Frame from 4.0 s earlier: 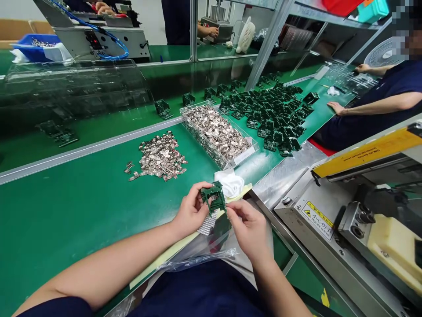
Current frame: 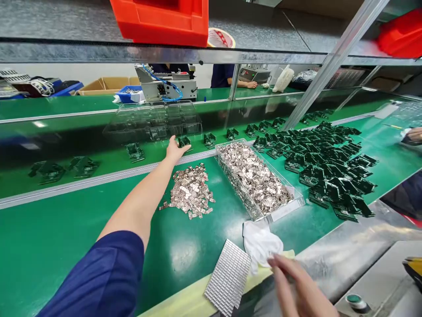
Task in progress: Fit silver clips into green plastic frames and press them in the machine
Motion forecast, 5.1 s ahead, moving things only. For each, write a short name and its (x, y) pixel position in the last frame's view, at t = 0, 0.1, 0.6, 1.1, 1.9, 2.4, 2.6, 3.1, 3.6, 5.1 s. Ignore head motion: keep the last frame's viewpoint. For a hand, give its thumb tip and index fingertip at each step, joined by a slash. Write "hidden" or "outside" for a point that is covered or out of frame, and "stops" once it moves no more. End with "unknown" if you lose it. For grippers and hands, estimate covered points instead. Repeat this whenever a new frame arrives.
green plastic frame: (135, 152) (135, 152) (135, 152) (142, 168) (218, 263) (215, 266) (215, 271) (220, 287) (239, 304) (233, 252)
small silver clip: hidden hidden (214, 203) (217, 234) hidden hidden hidden hidden hidden hidden
left hand: (188, 147)/(176, 138) (171, 152)/(163, 145) (139, 161)/(118, 148) (156, 177)/(142, 167) (218, 279)/(216, 249) (214, 270)/(214, 249) (215, 275)/(215, 254) (221, 293)/(220, 268) outside/(242, 286) (244, 268)/(236, 242)
right hand: (260, 259)/(256, 246) (232, 221)/(224, 216) (216, 202)/(218, 206) (220, 234)/(220, 229) (227, 267)/(233, 259) (224, 270)/(229, 264) (224, 269)/(229, 269) (228, 295)/(239, 291) outside (237, 307)/(233, 316)

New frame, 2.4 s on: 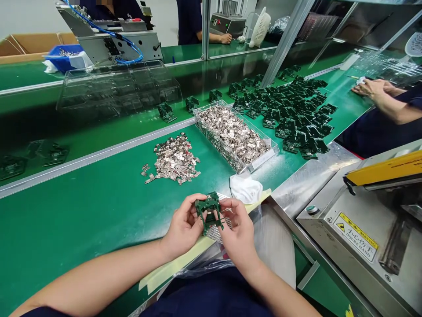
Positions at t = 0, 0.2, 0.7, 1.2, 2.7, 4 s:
green plastic frame: (209, 211) (210, 215) (215, 224) (231, 230) (224, 200) (229, 207)
left hand: (208, 214)/(206, 199) (209, 216)/(207, 202) (216, 227)/(213, 210) (238, 238)/(232, 218) (233, 206)/(225, 191) (231, 219)/(230, 198)
right hand: (216, 212)/(220, 207) (216, 211)/(221, 210) (222, 225)/(230, 221) (243, 234)/(252, 237) (231, 236)/(229, 243) (242, 215)/(243, 217)

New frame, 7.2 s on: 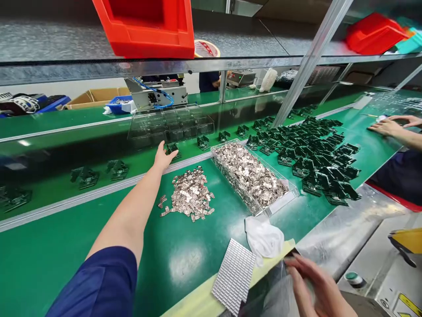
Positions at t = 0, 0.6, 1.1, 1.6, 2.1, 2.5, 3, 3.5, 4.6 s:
green plastic frame: (171, 149) (181, 147) stops
green plastic frame: (117, 169) (113, 167) (113, 224) (133, 252) (218, 276) (229, 274) (228, 275) (225, 285) (247, 263)
small silver clip: hidden (216, 195) (216, 220) (216, 273) (236, 280) hidden hidden hidden hidden
left hand: (177, 152)/(167, 142) (123, 166)/(112, 161) (128, 221)/(115, 209) (137, 263)/(143, 222) (228, 287)/(212, 250) (233, 287)/(223, 254) (225, 276)/(223, 256) (226, 281)/(222, 261) (241, 258)/(232, 239)
right hand: (292, 274)/(292, 257) (218, 195)/(214, 196) (213, 220)/(215, 216) (220, 274)/(220, 270) (242, 279)/(240, 282) (236, 277)/(234, 277) (236, 274)/(235, 278) (229, 283)/(235, 287) (244, 305)/outside

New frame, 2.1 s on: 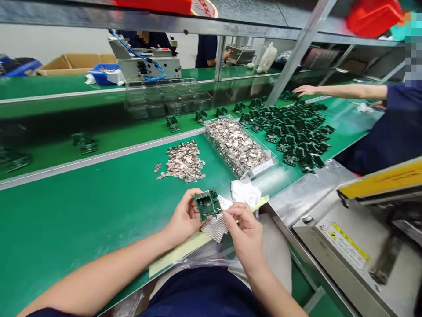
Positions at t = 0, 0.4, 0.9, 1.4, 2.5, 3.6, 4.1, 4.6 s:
green plastic frame: (208, 204) (215, 209) (215, 211) (213, 215) (224, 201) (229, 210) (230, 210) hidden
left hand: (215, 217)/(204, 196) (219, 219)/(212, 199) (213, 214)/(212, 202) (213, 216)/(211, 205) (226, 205)/(220, 193) (224, 213)/(225, 199) (229, 217)/(227, 200) outside
right hand: (225, 212)/(224, 215) (221, 214)/(220, 215) (222, 213)/(220, 215) (215, 217)/(220, 219) (226, 234)/(220, 243) (230, 212)/(228, 216) (243, 217)/(245, 211) unknown

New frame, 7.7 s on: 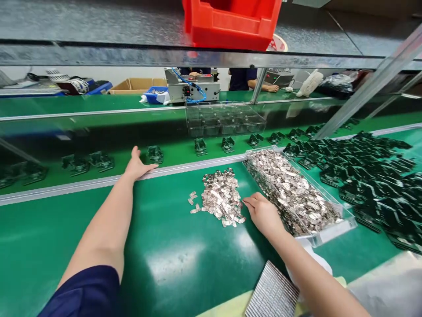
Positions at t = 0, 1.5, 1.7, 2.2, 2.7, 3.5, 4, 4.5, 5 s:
green plastic frame: (154, 155) (250, 264) (267, 290) (273, 308) outside outside (305, 298) (301, 290) (311, 308)
small silver clip: (243, 203) outside (279, 305) hidden hidden hidden hidden hidden hidden
left hand: (157, 165)/(137, 147) (257, 285)/(237, 244) (263, 304)/(251, 261) (264, 311)/(262, 280) (265, 315)/(258, 283) outside/(278, 310) (308, 303)/(287, 268) (304, 296)/(281, 262) (297, 300)/(289, 271)
right hand: (247, 201)/(243, 201) outside (289, 314)/(283, 311) (271, 300)/(270, 304) (269, 311)/(271, 316) outside outside outside outside

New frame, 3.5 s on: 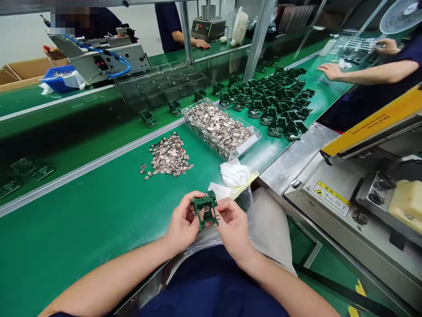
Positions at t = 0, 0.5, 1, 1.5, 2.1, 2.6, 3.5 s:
green plastic frame: (205, 210) (220, 183) (217, 181) (219, 186) (223, 186) (250, 204) outside
left hand: (210, 212)/(204, 197) (223, 186)/(215, 176) (221, 184)/(212, 175) (219, 188)/(216, 177) (219, 192)/(218, 178) (241, 205)/(244, 190) (368, 214)/(357, 183)
right hand: (211, 207)/(216, 212) (221, 213)/(219, 221) (221, 220)/(221, 230) (232, 195)/(228, 195) (222, 187)/(226, 195) (259, 225)/(266, 190) outside

